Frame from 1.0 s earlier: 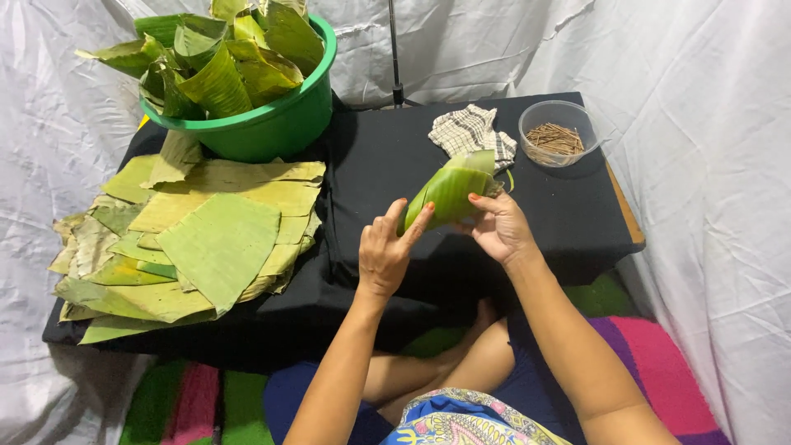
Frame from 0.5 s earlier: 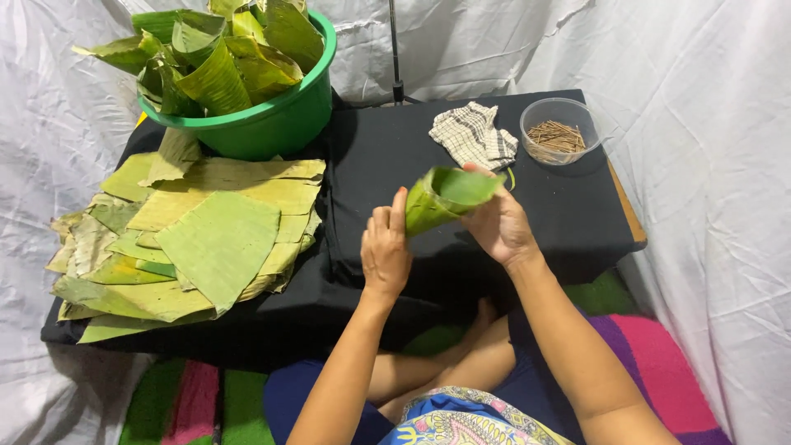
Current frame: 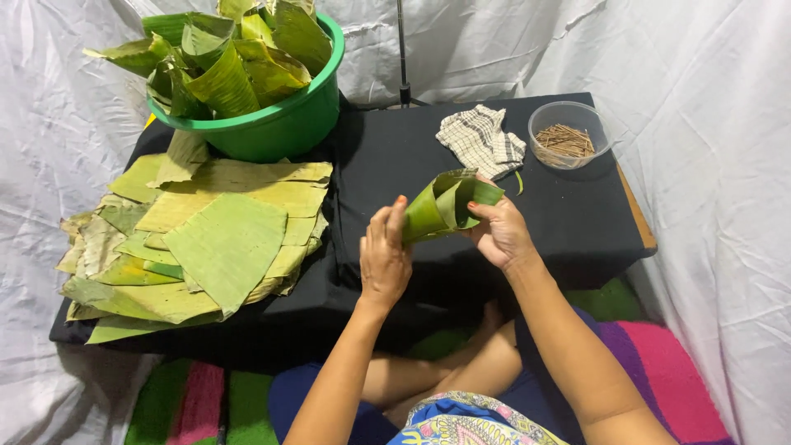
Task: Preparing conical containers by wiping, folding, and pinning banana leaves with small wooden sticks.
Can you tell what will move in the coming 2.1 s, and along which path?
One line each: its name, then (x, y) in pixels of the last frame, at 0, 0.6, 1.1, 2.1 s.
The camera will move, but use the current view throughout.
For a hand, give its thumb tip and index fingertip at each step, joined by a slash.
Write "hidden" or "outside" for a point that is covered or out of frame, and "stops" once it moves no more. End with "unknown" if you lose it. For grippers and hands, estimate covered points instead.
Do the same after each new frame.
green banana leaf cone: (445, 206) (432, 208) (426, 208) (425, 239)
left hand: (406, 239)/(403, 198) (401, 245)/(403, 208) (429, 245)/(415, 211) (398, 222)/(400, 209)
right hand: (465, 203)/(471, 172) (481, 197)/(472, 184) (444, 227)/(451, 172) (453, 254)/(480, 176)

